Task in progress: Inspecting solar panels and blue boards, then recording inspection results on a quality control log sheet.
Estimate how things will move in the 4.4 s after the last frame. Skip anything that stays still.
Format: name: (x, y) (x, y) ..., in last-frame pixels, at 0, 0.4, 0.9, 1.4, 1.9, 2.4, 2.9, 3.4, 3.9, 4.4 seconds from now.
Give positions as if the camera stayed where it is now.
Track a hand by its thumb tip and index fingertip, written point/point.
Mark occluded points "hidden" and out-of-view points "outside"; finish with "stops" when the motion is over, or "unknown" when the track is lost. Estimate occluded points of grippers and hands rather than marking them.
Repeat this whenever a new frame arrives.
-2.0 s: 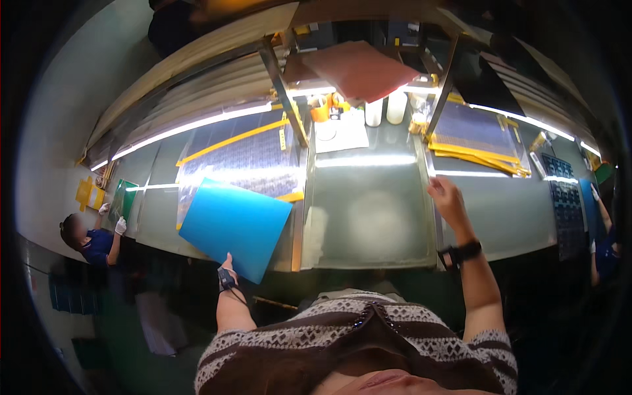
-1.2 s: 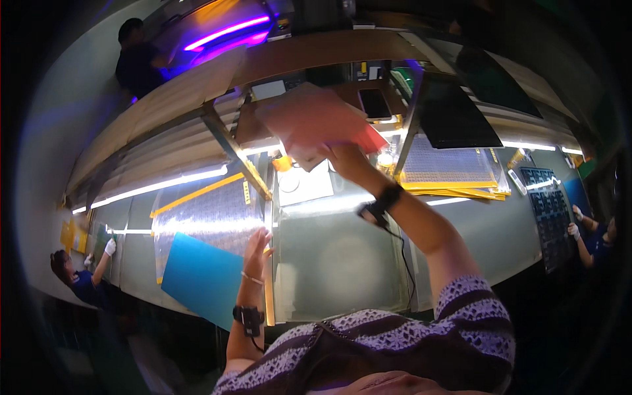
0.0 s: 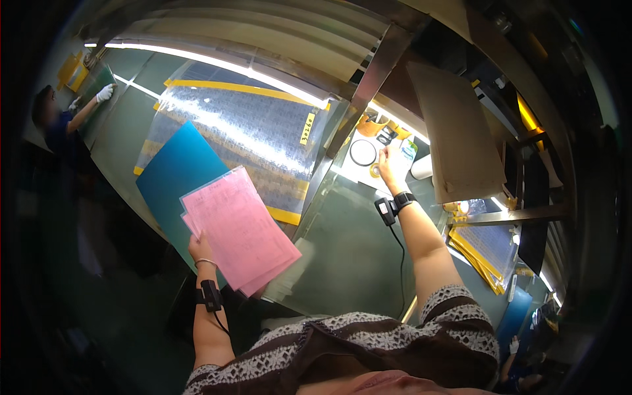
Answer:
pink form in plastic sleeve: (239, 225) (243, 227) (245, 223) (256, 221) (269, 220) stops
pink form in plastic sleeve: (265, 279) (262, 282) (267, 274) (270, 281) (275, 281) (278, 281) (262, 279) stops
stack of white log sheets: (456, 136) (456, 136) (439, 209) (354, 260) stops
black pen: hidden hidden hidden hidden (381, 114) (394, 250) (396, 262) (379, 252) (368, 264) (368, 263)
left hand: (203, 229)/(203, 235) (205, 226)/(203, 228) (207, 219)/(205, 222) (218, 215)/(217, 219) (230, 214)/(227, 215) (240, 210)/(234, 205) (295, 253)/(287, 232) (325, 278)/(329, 254) stops
right hand: (381, 153)/(385, 152) (439, 201)/(424, 169) (431, 257)/(427, 249) (404, 231)/(405, 233) (375, 120)/(381, 116) (398, 232)/(394, 231) (383, 254)/(382, 247) (369, 245)/(363, 242) (352, 255)/(351, 251) (351, 254)/(350, 251)

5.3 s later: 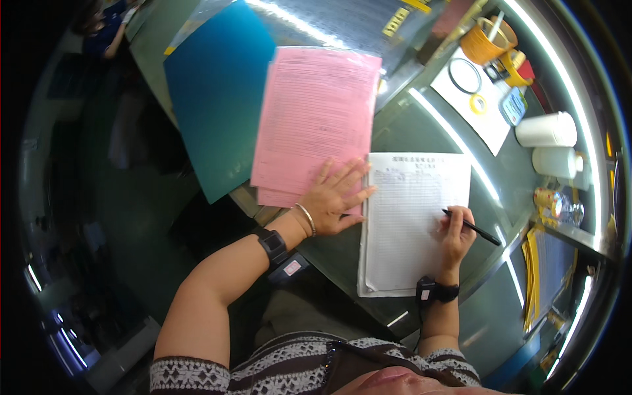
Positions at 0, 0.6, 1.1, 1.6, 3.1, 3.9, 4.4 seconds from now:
black pen: (472, 227) (451, 235) (449, 235) (450, 235) (454, 235) (465, 248) (469, 241)
right hand: (454, 210)/(447, 208) (432, 218)/(435, 215) (431, 217)/(434, 215) (432, 217)/(434, 216) (437, 217)/(439, 216) (459, 228)/(460, 220) (453, 220)/(455, 218)

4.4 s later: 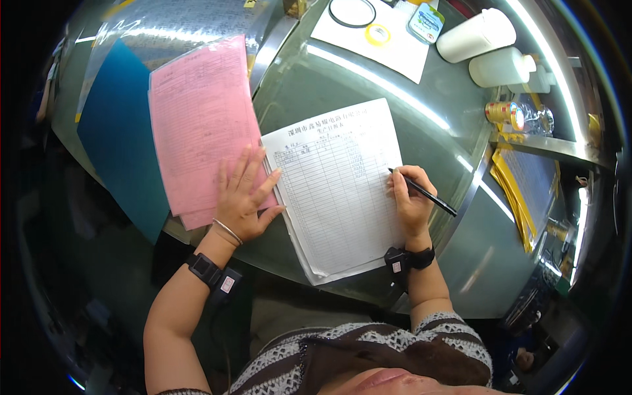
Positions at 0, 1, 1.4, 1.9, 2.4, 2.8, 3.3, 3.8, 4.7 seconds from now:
pink form in plastic sleeve: (202, 125) (202, 125) (202, 125) (202, 125) (202, 125) (202, 125) (216, 125) (168, 182) (170, 206)
black pen: (423, 192) (426, 189) (434, 187) (439, 189) (443, 185) (441, 181) (435, 180) (436, 177) hidden
left hand: (282, 208)/(278, 173) (289, 207)/(285, 174) (295, 208)/(292, 174) unknown
right hand: (397, 173)/(398, 171) (402, 174)/(401, 173) (412, 171)/(410, 173) (416, 173)/(414, 175) (426, 171)/(418, 175) (425, 168)/(416, 173) (416, 167)/(409, 173) (416, 165)/(408, 170) unknown

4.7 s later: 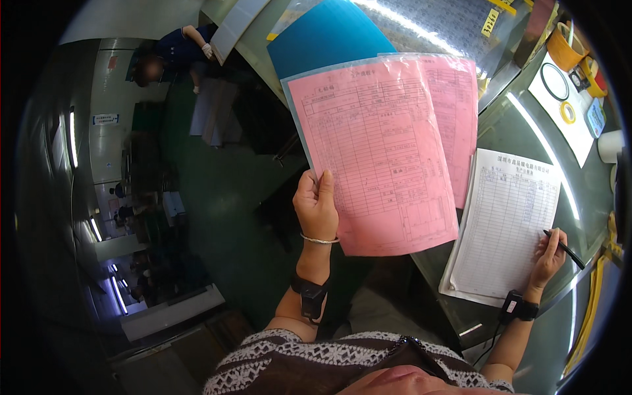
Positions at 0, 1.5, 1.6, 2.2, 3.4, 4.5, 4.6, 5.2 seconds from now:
pink form in plastic sleeve: (373, 156) (395, 177) (397, 177) (395, 179) (395, 163) (431, 199) (439, 203) (448, 202)
black pen: hidden (563, 242) (565, 243) (567, 242) (559, 239) (546, 254) stops
left hand: (327, 172)/(331, 176) (359, 183)/(358, 188) (357, 185)/(357, 191) (367, 195)/(356, 180) (345, 164)/(341, 149) (355, 186)/(355, 184) (357, 189)/(357, 186) (364, 189)/(365, 183)

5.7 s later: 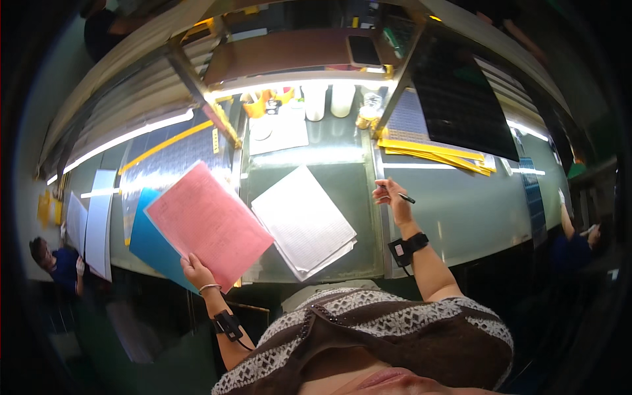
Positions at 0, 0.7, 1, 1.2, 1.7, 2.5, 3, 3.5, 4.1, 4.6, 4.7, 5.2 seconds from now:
pink form in plastic sleeve: (208, 223) (221, 207) (220, 207) (220, 207) (220, 207) (224, 205) (241, 191) (238, 181) (240, 179) (228, 165) (231, 161) (235, 156)
pink form in plastic sleeve: (253, 234) (253, 234) (253, 234) (253, 234) (253, 234) (264, 256) (196, 261) (196, 250) (214, 249) (203, 254) stops
black pen: (398, 194) (462, 155) (461, 154) (463, 148) (463, 155) (260, 186) (288, 179) (291, 172) (285, 164) (282, 167) (287, 163) (291, 157)
left hand: (188, 252)/(189, 253) (213, 236)/(205, 237) (268, 292)/(267, 295) (290, 295)/(291, 299) (251, 278)/(251, 280) (215, 235)/(215, 242) (173, 284)/(177, 281) (181, 282)/(186, 284) (214, 281)/(213, 285) (269, 350)/(258, 350) (261, 342)/(251, 342) (258, 341)/(246, 341)
right hand: (388, 183)/(377, 184) (470, 144)/(470, 137) (472, 125)/(471, 142) (473, 121)/(475, 140) (480, 126)/(462, 131) (257, 201)/(266, 187) (281, 190)/(280, 182) (282, 186)/(278, 182) (279, 180)/(278, 174) (274, 176)/(281, 166) (278, 170)/(287, 158) (282, 162)/(288, 151)

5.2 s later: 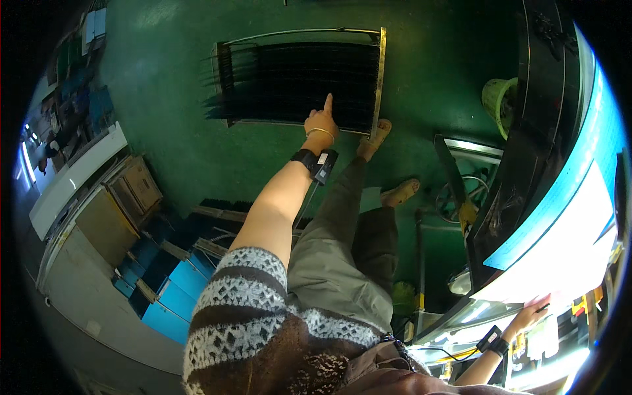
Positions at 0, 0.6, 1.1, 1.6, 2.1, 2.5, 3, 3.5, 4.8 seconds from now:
pink form in plastic sleeve: (583, 272) (584, 276) (584, 275) (584, 281) (574, 255) stops
black pen: (542, 308) (540, 313) (540, 313) (536, 304) (530, 294) (531, 289) (532, 289) (515, 342) (484, 333)
left hand: (335, 123)/(330, 97) (344, 98)/(343, 92) (342, 80)/(344, 52) (352, 77)/(358, 58) (343, 65)/(342, 40) (478, 114)/(497, 77) (503, 288)/(533, 275) (503, 291)/(526, 281) unknown
right hand: (545, 303)/(549, 300) (543, 305)/(548, 301) (543, 305)/(547, 302) (526, 314)/(538, 312) (531, 293)/(534, 296) (532, 291)/(533, 296) (533, 286)/(535, 295) (525, 337)/(527, 323) (494, 320)/(495, 318)

